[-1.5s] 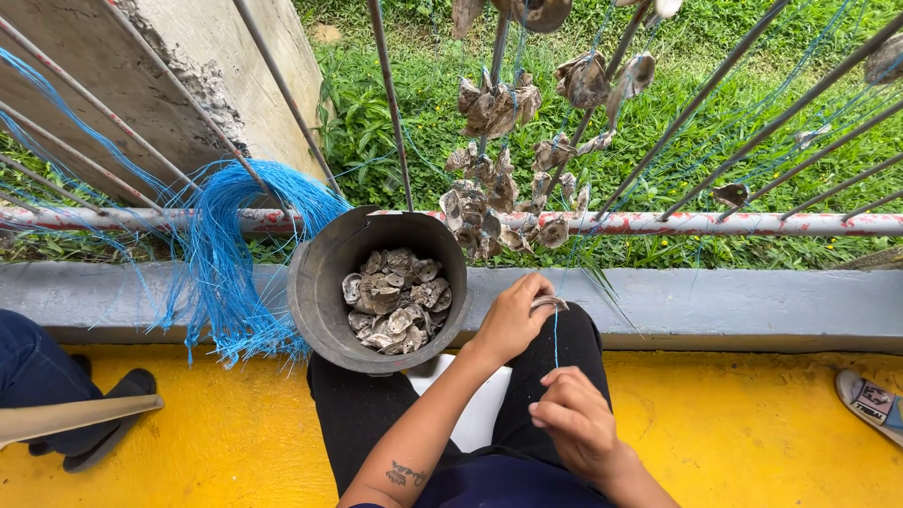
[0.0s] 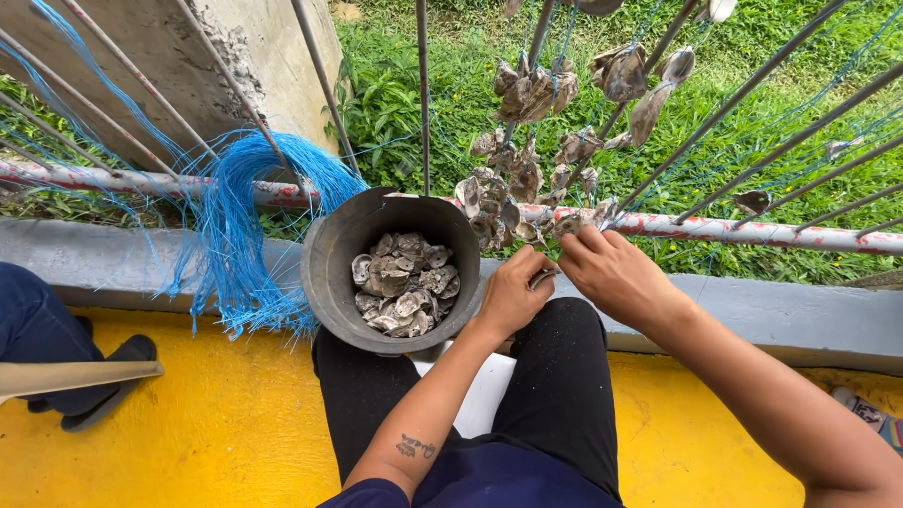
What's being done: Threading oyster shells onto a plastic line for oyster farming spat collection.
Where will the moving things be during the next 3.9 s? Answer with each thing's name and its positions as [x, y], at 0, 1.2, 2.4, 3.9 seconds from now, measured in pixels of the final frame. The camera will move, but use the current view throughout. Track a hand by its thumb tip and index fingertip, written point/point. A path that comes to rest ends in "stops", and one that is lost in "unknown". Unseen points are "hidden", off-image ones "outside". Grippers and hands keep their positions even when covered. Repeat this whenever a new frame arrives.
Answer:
small pale oyster shell: [542, 278] [555, 291] [598, 276] [580, 284]
blue plastic line strung with shells: [556, 262] [562, 327] [595, 310] [583, 253]
left hand: [550, 278]/[551, 268] [564, 290]/[564, 281] [472, 282]/[474, 276] [484, 223]/[480, 198]
right hand: [583, 275]/[571, 258] [527, 386]/[526, 384] [585, 348]/[578, 337] [585, 253]/[592, 244]

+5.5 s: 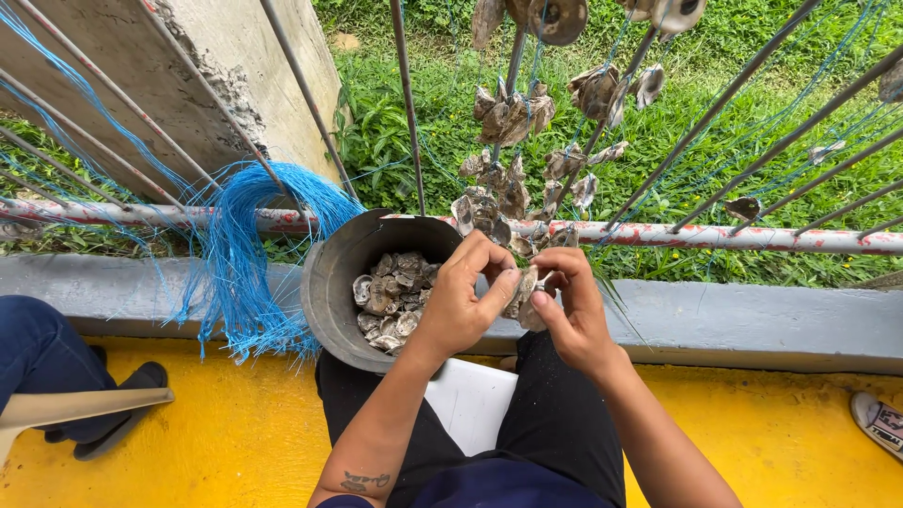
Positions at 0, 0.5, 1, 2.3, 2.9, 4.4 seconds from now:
large brownish oyster shell: [526, 296] [552, 298] hidden [568, 210] [581, 228] [578, 237]
blue plastic line strung with shells: [542, 278] [502, 362] [506, 376] [590, 187] [599, 184] [590, 194]
left hand: [516, 273]/[510, 272] [541, 287]/[571, 281] [547, 338]/[539, 330] [582, 167]/[587, 177] [593, 186]/[597, 191] [583, 198]/[580, 185]
right hand: [537, 292]/[541, 265] [511, 363]/[508, 354] [521, 396]/[508, 382] [601, 217]/[601, 206] [603, 195]/[609, 181] [595, 205]/[615, 161]

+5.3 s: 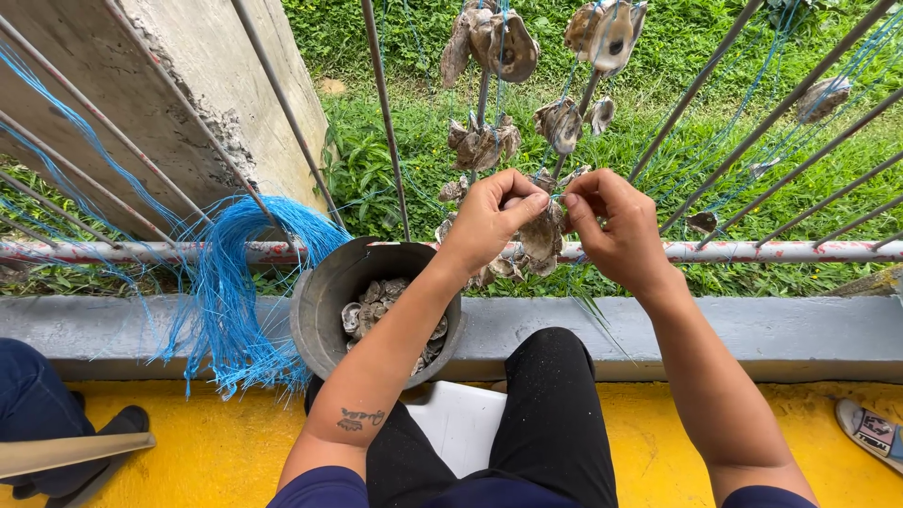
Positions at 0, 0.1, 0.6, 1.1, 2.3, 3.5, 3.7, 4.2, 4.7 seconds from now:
large brownish oyster shell: [540, 237] [541, 238] [558, 248] [552, 258] [553, 300] [548, 280] stops
blue plastic line strung with shells: [556, 200] [557, 202] [560, 222] [563, 231] stops
left hand: [545, 200]/[539, 205] [543, 201]/[537, 207] [547, 232]/[534, 234] [558, 252]/[549, 251] [554, 237]/[553, 242] [555, 235]/[550, 243] [557, 232]/[554, 220] [551, 233]/[553, 239] [542, 226]/[547, 232]
right hand: [566, 200]/[570, 195] [565, 201]/[570, 197] [574, 209]/[580, 208] [573, 211]/[580, 211] [564, 239]/[570, 231] [571, 247]/[569, 231] [573, 241]/[572, 230] [571, 240]/[569, 228] [556, 247]/[563, 227]

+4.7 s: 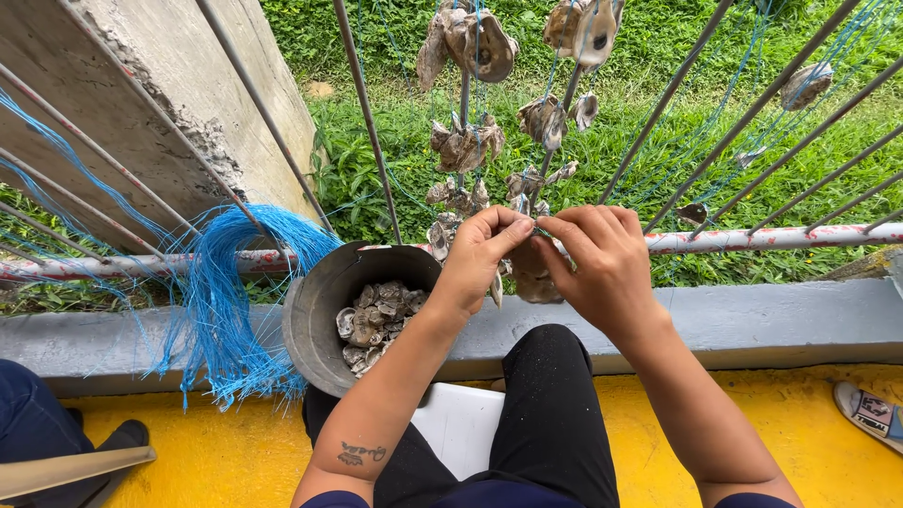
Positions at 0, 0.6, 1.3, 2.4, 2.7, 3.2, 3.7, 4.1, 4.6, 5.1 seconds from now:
small pale oyster shell: [497, 288] [497, 288] hidden hidden hidden [529, 332] [506, 312] [538, 338] [523, 341] hidden
large brownish oyster shell: [536, 272] [530, 268] [538, 276] [564, 361] [574, 392] [561, 432] [564, 407] [498, 434] [494, 422] [501, 354]
blue plastic line strung with shells: [539, 230] [538, 234] [531, 246] [505, 278] [515, 309] [536, 297] [510, 285] [533, 305] [528, 317] [514, 307]
left hand: [525, 223]/[530, 228] [529, 230]/[532, 232] [526, 264]/[521, 262] [540, 334]/[543, 322] [536, 378]/[540, 369] [537, 410]/[536, 409] [521, 376]/[536, 367] [498, 364]/[499, 367] [509, 376]/[507, 382] [456, 355]/[450, 346]
right hand: [538, 243]/[543, 223] [540, 242]/[549, 233] [541, 242]/[550, 236] [531, 306]/[532, 300] [525, 304]/[506, 314] [541, 320]/[528, 317] [528, 382]/[520, 365] [492, 396]/[489, 398] [504, 406]/[495, 403] [510, 344]/[506, 336]

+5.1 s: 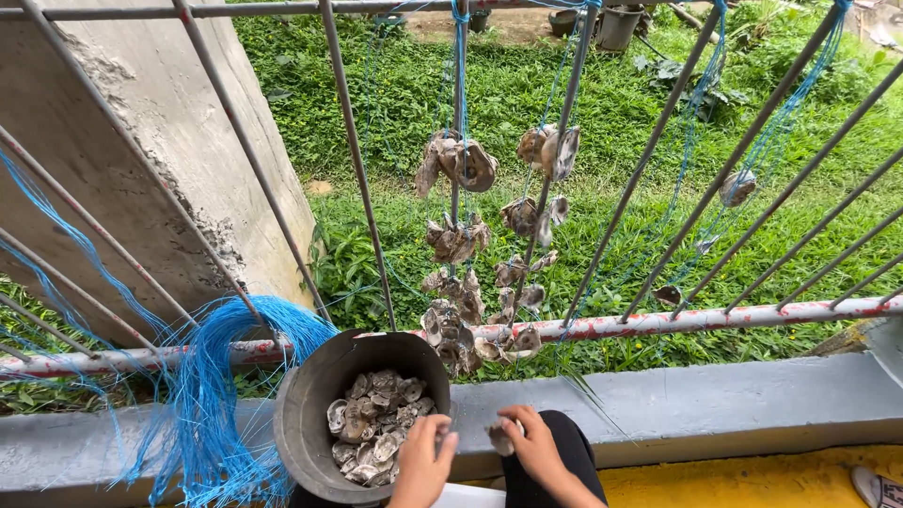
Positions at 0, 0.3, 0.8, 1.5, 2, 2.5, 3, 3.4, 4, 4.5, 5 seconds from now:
large brownish oyster shell: [501, 437] [496, 359] stops
blue plastic line strung with shells: [509, 381] [512, 312] hidden hidden hidden hidden hidden hidden hidden hidden hidden
long blue plastic line: hidden hidden [579, 26] [562, 98] [530, 401] [528, 429] [507, 413] [486, 452] [611, 451] [634, 445] [662, 468]
left hand: [454, 436]/[447, 426] [398, 430]/[387, 415] [404, 432]/[396, 421] [403, 434]/[399, 432] [411, 430]/[411, 429] [480, 478]/[509, 454] [481, 485]/[484, 479] [457, 466]/[452, 471] [471, 489]/[463, 494] [346, 422]/[349, 421] [377, 434]/[372, 414]
right hand: [507, 421]/[503, 412] [510, 374]/[509, 363] [585, 47]/[586, 28] [544, 125]/[573, 131] [512, 384]/[548, 373] [531, 400]/[564, 405] [493, 472]/[485, 460] [513, 449]/[511, 432] [480, 492]/[479, 486] [501, 499]/[502, 498] [513, 498]/[513, 495]

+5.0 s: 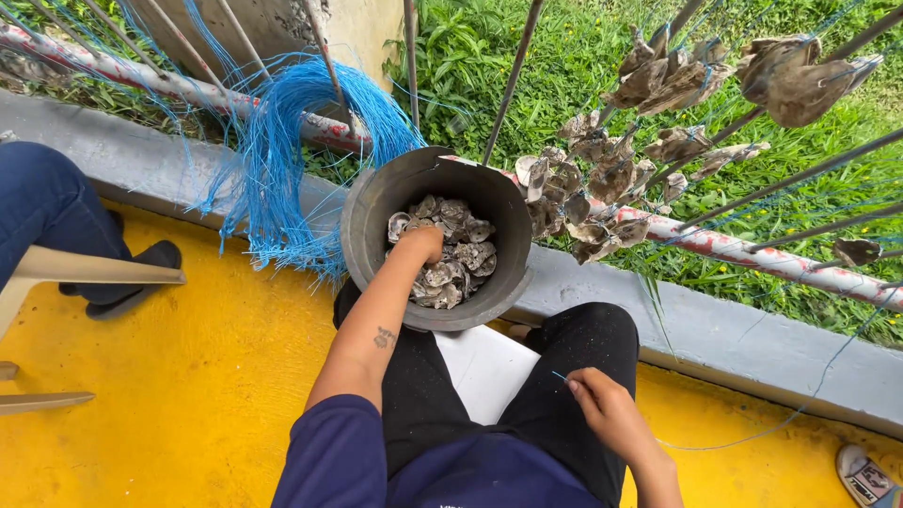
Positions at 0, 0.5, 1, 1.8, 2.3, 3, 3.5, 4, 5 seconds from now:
whitish oyster shell with dark spot: hidden hidden [426, 221] [587, 108] [636, 140] [662, 164] [735, 184] [786, 214] [853, 322]
long blue plastic line: [762, 432] [773, 437] [800, 440] outside outside outside outside outside outside
left hand: [433, 266]/[431, 245] [418, 247]/[415, 240] [415, 215]/[411, 209] [587, 130]/[619, 109] [636, 158]/[676, 142] [669, 174]/[709, 151] [702, 163]/[721, 153] [752, 190]/[766, 175] [815, 333]/[872, 297]
right hand: [571, 385]/[569, 381] [576, 380]/[575, 375] [583, 370]/[581, 363] [766, 303]/[770, 290] [803, 244]/[825, 235] [792, 228]/[815, 218] [742, 233]/[861, 180] [714, 244]/[879, 155] [796, 341]/[812, 333]

